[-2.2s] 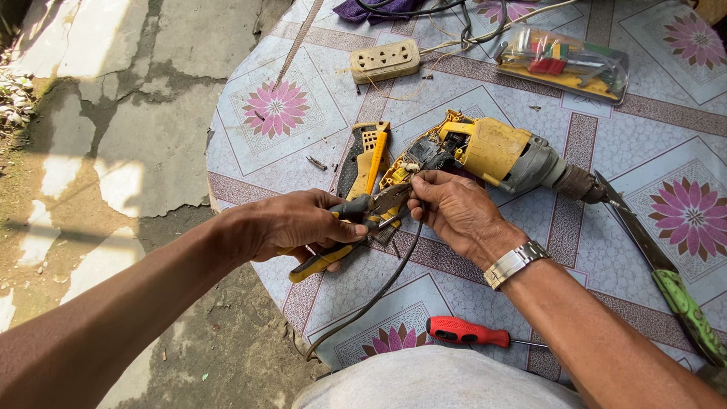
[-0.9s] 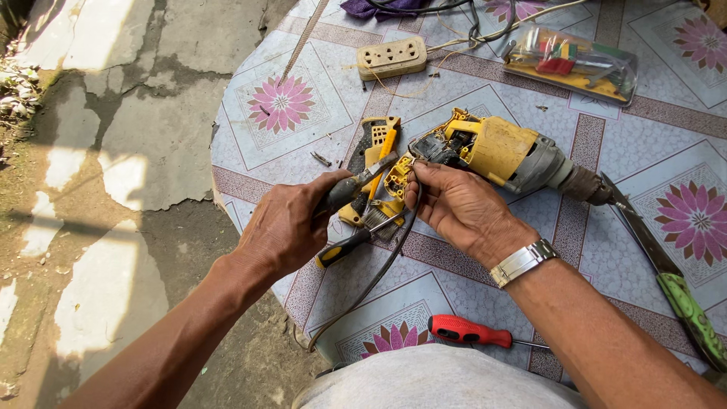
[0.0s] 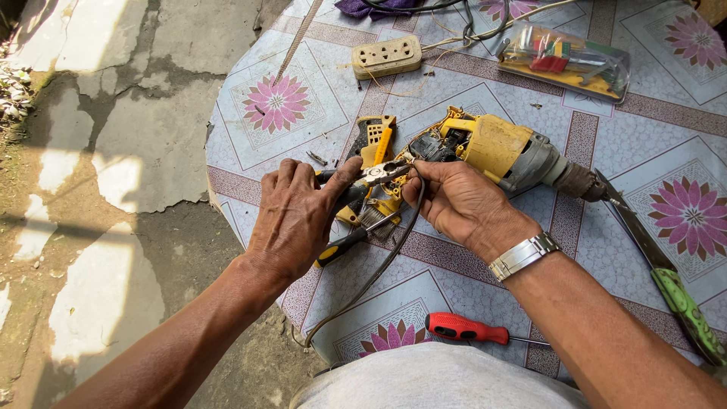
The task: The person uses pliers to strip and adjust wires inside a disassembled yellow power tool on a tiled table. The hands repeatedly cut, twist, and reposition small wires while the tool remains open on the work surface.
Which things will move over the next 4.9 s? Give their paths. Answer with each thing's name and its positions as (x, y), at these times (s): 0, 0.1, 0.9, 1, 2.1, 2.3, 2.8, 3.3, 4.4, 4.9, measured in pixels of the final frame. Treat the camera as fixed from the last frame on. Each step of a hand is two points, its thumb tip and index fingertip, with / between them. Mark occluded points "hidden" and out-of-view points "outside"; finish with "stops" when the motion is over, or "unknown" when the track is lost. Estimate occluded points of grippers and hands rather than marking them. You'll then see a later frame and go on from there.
yellow and black pliers: (354, 184) (354, 183) (356, 193) (356, 193) (351, 188) (355, 187) (355, 185) (356, 186) (349, 204) (347, 195)
left hand: (324, 205)/(357, 156) (326, 203)/(359, 156) (338, 192)/(352, 193) (350, 206)/(360, 205) (340, 200)/(355, 176) (329, 208)/(355, 164) (327, 203)/(361, 159) (335, 188)/(362, 165) (355, 214)/(334, 234) (327, 212)/(336, 215)

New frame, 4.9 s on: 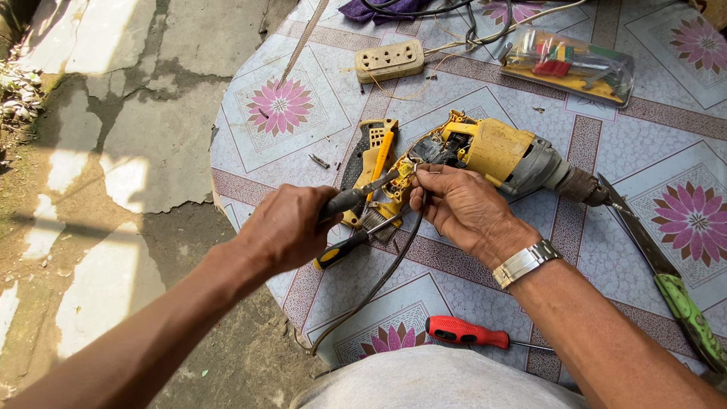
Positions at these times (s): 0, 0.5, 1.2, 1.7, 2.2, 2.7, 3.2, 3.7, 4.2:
yellow and black pliers: (349, 199) (360, 199) (352, 208) (345, 214) (368, 217) (368, 249) stops
yellow utility knife: (383, 155) (383, 155) (383, 155) (383, 155) (362, 159) (372, 152) stops
left hand: (329, 215)/(338, 218) (331, 212)/(334, 198) (351, 219)/(342, 231) (347, 219)/(338, 218) (387, 236)/(361, 209) (408, 187)/(414, 183) (412, 178)/(419, 175) (415, 168)/(419, 175) (395, 168)/(411, 174)
right hand: (421, 170)/(416, 173) (422, 171)/(417, 176) (417, 180)/(415, 178) (423, 179)/(415, 178) (419, 186)/(419, 184) (421, 183)/(419, 180) stops

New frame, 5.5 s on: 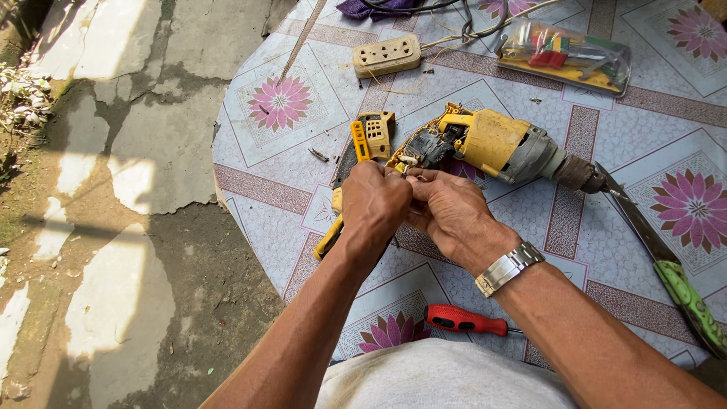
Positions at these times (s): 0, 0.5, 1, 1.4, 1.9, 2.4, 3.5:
black power cord with wire ends: hidden (372, 259) (371, 260) (361, 258) (368, 235) (352, 257) hidden
left hand: (394, 178)/(394, 189) (395, 167)/(401, 178) (393, 158)/(394, 160) (411, 167)/(387, 177) (400, 165)/(395, 177) (389, 166)/(398, 180) (406, 166)/(405, 172)

